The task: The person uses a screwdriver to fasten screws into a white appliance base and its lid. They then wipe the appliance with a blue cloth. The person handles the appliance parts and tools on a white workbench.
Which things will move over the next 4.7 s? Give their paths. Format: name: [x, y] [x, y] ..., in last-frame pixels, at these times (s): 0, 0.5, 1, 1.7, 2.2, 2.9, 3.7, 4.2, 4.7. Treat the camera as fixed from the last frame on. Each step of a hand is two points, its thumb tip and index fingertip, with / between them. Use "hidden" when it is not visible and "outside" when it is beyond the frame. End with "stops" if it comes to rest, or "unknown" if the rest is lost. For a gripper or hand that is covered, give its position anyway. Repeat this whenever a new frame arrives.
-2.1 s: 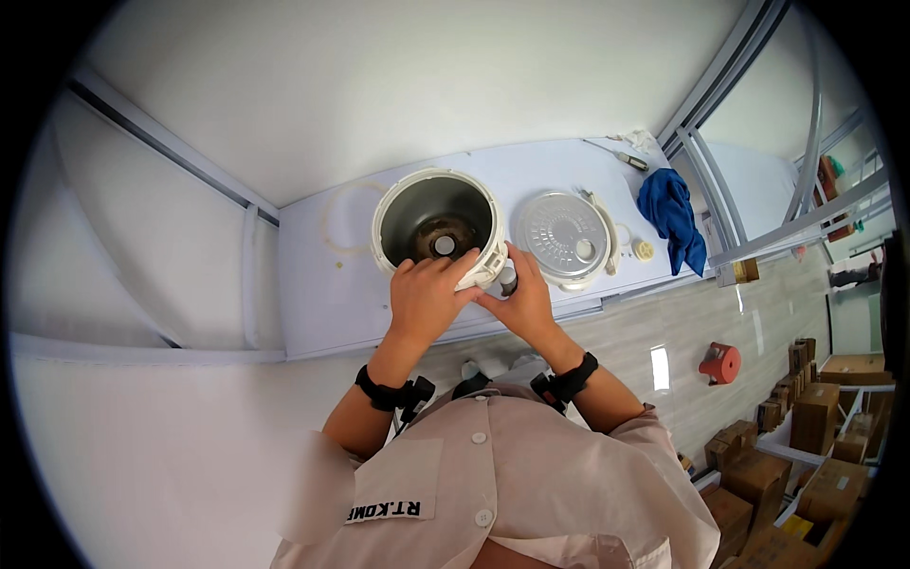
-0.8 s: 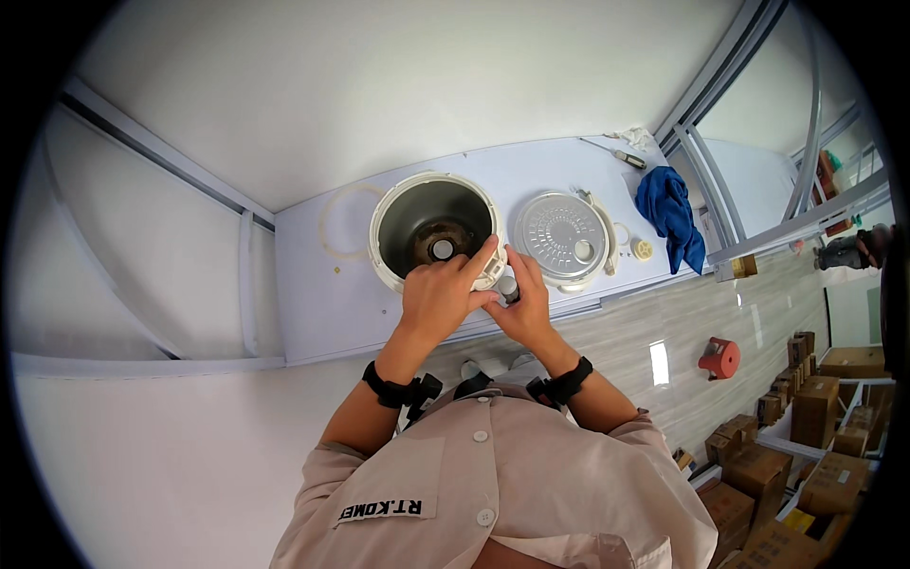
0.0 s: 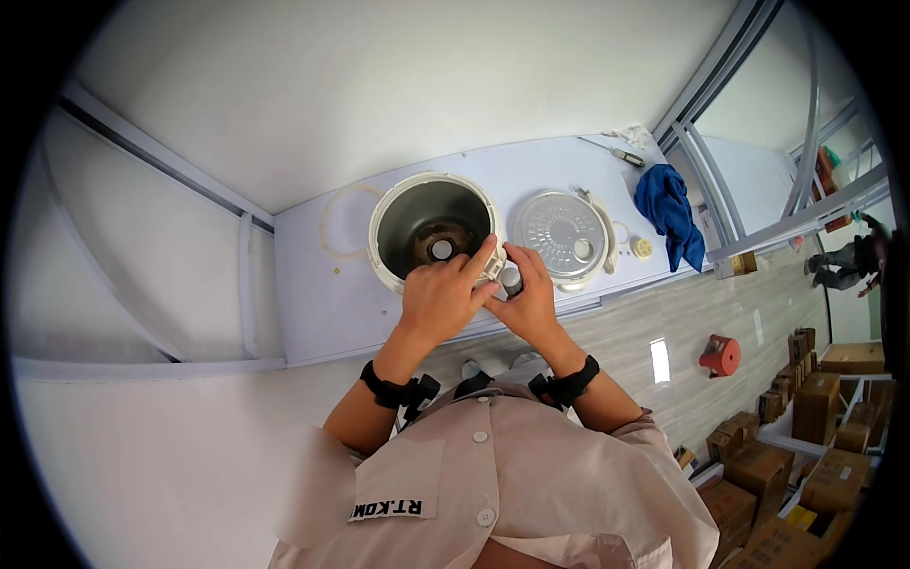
gray-handled screwdriver with black shaft: [510, 280] [513, 281] [506, 284] [508, 286] [507, 285] [557, 285] [572, 295] [571, 294] [561, 306]
left hand: [494, 289]/[492, 237] [492, 283]/[492, 239] [483, 294]/[492, 236] [483, 300]/[492, 237] [478, 298]/[491, 236] [489, 287]/[492, 239] [488, 284]/[483, 235] [497, 275]/[482, 229] [497, 276]/[485, 230]
right hand: [481, 290]/[503, 243] [481, 291]/[503, 246] [478, 297]/[498, 252] [481, 299]/[499, 257] [477, 300]/[501, 253] [562, 268]/[566, 259] [609, 304]/[606, 294] [603, 307]/[601, 294] [588, 316]/[577, 311]

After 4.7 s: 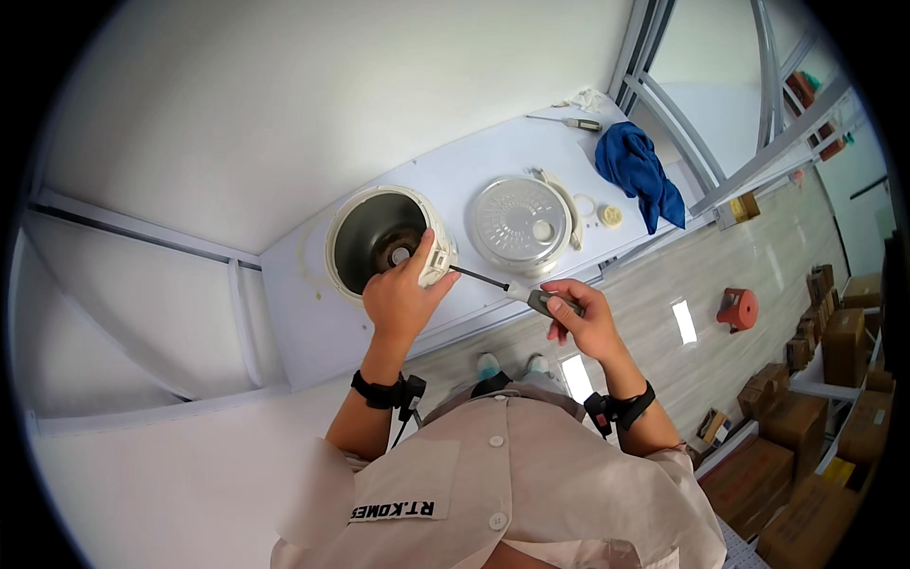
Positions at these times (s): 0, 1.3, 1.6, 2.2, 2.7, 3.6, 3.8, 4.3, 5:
gray-handled screwdriver with black shaft: [522, 293] [537, 308] [539, 313] [520, 304] [518, 298] stops
left hand: [452, 275]/[429, 233] [533, 321]/[545, 302] [532, 327]/[542, 310] [509, 303]/[513, 318] [513, 296]/[516, 285] [508, 291]/[507, 281] [507, 294]/[507, 278] [489, 283]/[486, 274] [470, 273]/[473, 264]
right hand: [549, 298]/[541, 294] [543, 323]/[557, 298] [553, 316]/[552, 321] [544, 335]/[547, 312] [549, 307]/[541, 317] [544, 326]/[541, 297] [547, 313]/[542, 292] [542, 325]/[540, 290] [540, 321]/[533, 291]

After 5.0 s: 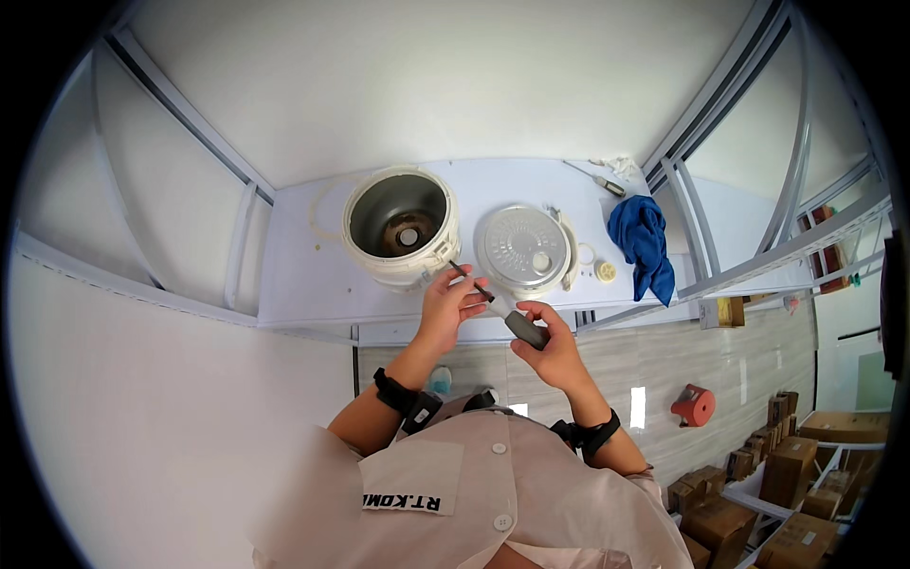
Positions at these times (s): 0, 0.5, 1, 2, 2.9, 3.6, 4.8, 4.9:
gray-handled screwdriver with black shaft: [503, 309] [502, 308] [498, 317] [508, 326] [554, 324] [565, 317] [605, 267] [605, 267]
left hand: [465, 274]/[470, 269] [445, 262]/[454, 262] [445, 263]/[454, 264] [454, 272]/[461, 272] [489, 270]/[492, 272] [515, 282]/[514, 274] [515, 247]/[514, 246] [515, 247]/[514, 245]
right hand: [513, 337]/[516, 309] [512, 341]/[515, 312] [511, 345]/[508, 322] [519, 361]/[521, 328] [571, 348]/[569, 326] [577, 342]/[579, 323] [622, 283]/[615, 266] [621, 283]/[615, 266]

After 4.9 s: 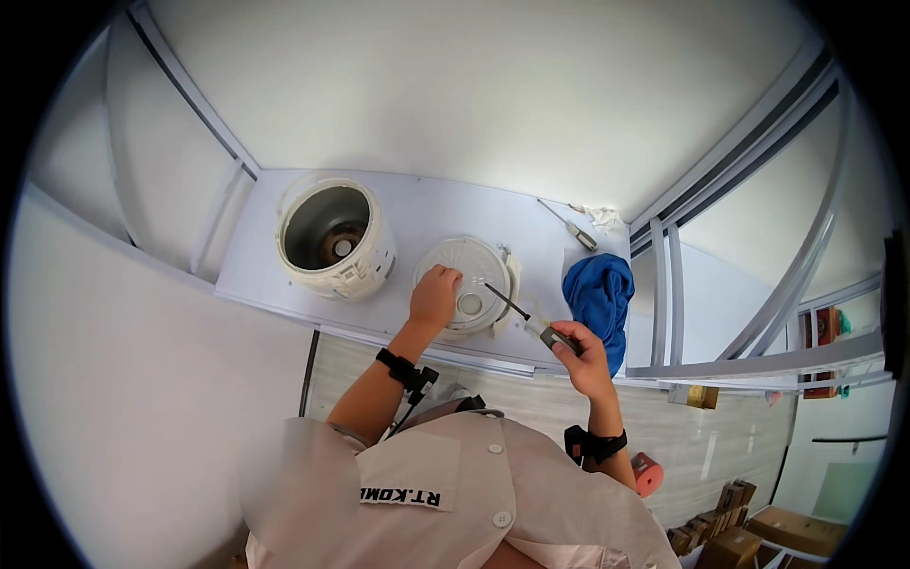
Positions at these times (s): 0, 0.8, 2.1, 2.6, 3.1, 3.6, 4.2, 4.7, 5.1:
gray-handled screwdriver with black shaft: [537, 326] [521, 287] [473, 262] stops
left hand: [457, 279]/[458, 277] [463, 309]/[464, 296] [437, 314]/[438, 300] [434, 311]/[433, 296] [377, 313]/[380, 306] [349, 278]/[352, 262] [354, 286]/[356, 263] [353, 288]/[357, 264] [356, 296]/[357, 264]
right hand: [553, 347]/[552, 327] [525, 308]/[527, 291] [480, 285]/[486, 262] [478, 285]/[488, 257] [424, 303]/[429, 271] [366, 306]/[387, 263] [360, 295]/[384, 261] [357, 293]/[388, 259] [361, 305]/[390, 270]

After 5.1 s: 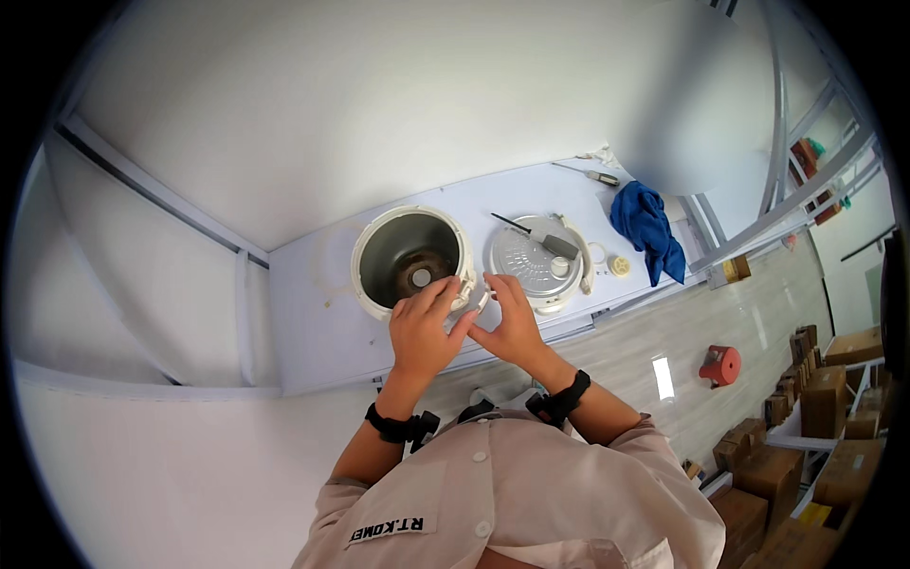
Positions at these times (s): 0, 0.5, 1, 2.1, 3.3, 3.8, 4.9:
white plastic hinge cover: [481, 297] [522, 300] [609, 318] [691, 318] [737, 290] [747, 339] [807, 433]
blue cloth: [647, 226] [647, 226] [647, 226] [641, 222] [729, 264] [741, 334] [783, 410]
left hand: [469, 313]/[458, 282] [489, 325]/[477, 295] [587, 359]/[585, 283] [669, 349]/[649, 297] [705, 335]/[692, 258] [706, 376]/[719, 301] [762, 454]/[793, 401]
right hand: [468, 322]/[485, 274] [494, 329]/[517, 270] [594, 347]/[588, 283] [642, 264]/[654, 237] [750, 256]/[739, 248] [736, 351]/[735, 312] [767, 419]/[785, 387]

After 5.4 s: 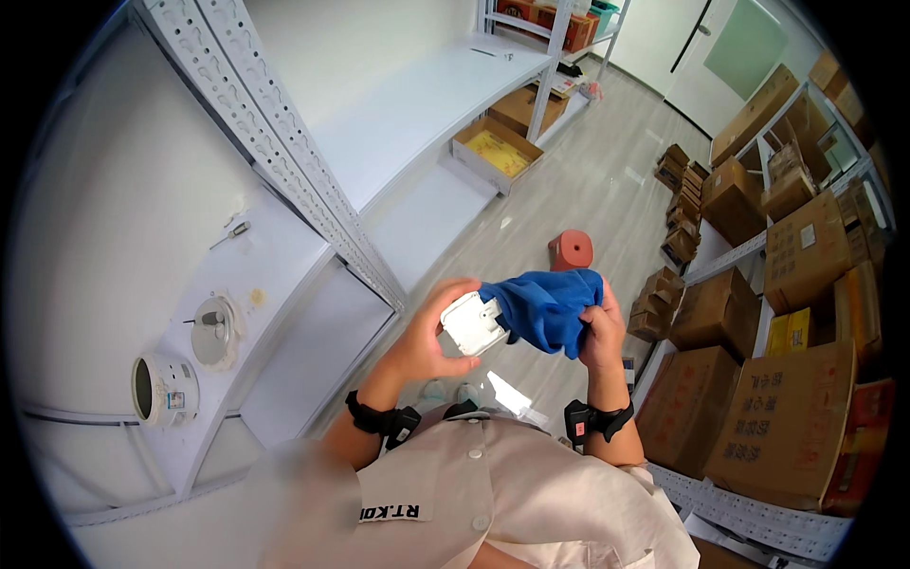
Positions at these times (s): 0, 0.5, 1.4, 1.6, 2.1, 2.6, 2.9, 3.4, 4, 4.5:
white plastic hinge cover: [473, 323] [487, 313] [429, 279] [434, 271] [432, 264] hidden hidden hidden [443, 317] [445, 308]
blue cloth: [547, 306] [517, 330] [438, 324] [451, 315] [435, 311] [434, 314] [446, 310] [450, 318] [459, 316] [464, 316]
left hand: [473, 359]/[478, 284] [491, 355]/[501, 285] [385, 267]/[451, 260] [398, 253]/[456, 248] [392, 245]/[456, 248] [431, 270]/[457, 295] [435, 269]/[461, 301] [446, 285]/[458, 323] [441, 294]/[466, 308] [436, 298]/[463, 310]
right hand: [577, 310]/[573, 273] [507, 340]/[507, 323] [446, 334]/[444, 323] [464, 301]/[463, 290] [452, 319]/[443, 311] [438, 277]/[447, 257] [452, 267]/[452, 259] [458, 284]/[457, 284] [447, 307]/[448, 282] [471, 299]/[464, 281]

